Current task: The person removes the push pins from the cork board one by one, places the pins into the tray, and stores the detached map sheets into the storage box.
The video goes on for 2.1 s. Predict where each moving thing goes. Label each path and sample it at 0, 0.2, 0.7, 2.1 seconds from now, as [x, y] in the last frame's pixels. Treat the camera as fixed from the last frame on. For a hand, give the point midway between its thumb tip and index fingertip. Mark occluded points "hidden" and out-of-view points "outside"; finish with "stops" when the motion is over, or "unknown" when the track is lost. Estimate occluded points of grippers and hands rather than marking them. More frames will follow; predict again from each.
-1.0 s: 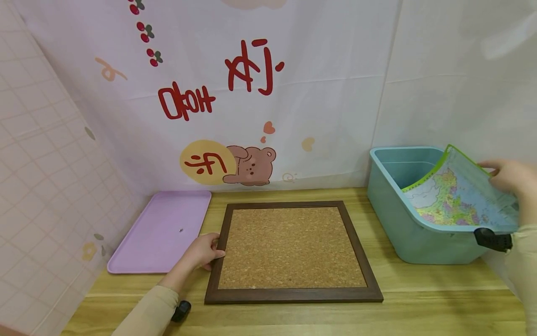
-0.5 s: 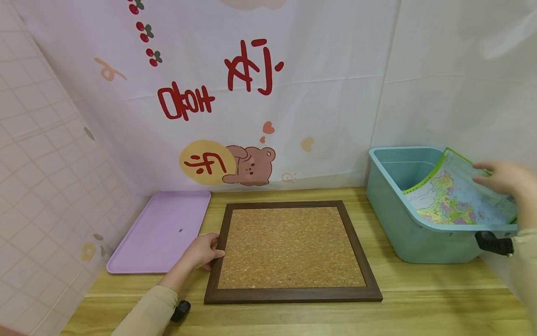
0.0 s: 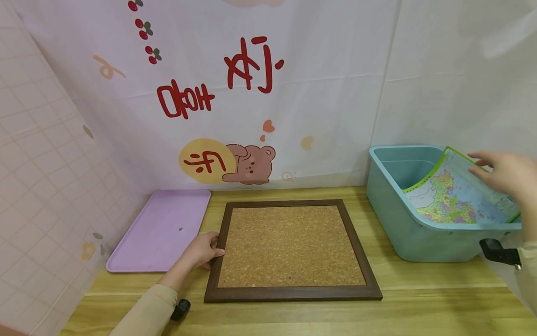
right hand: [470, 157] [476, 161] [452, 166] [368, 204]

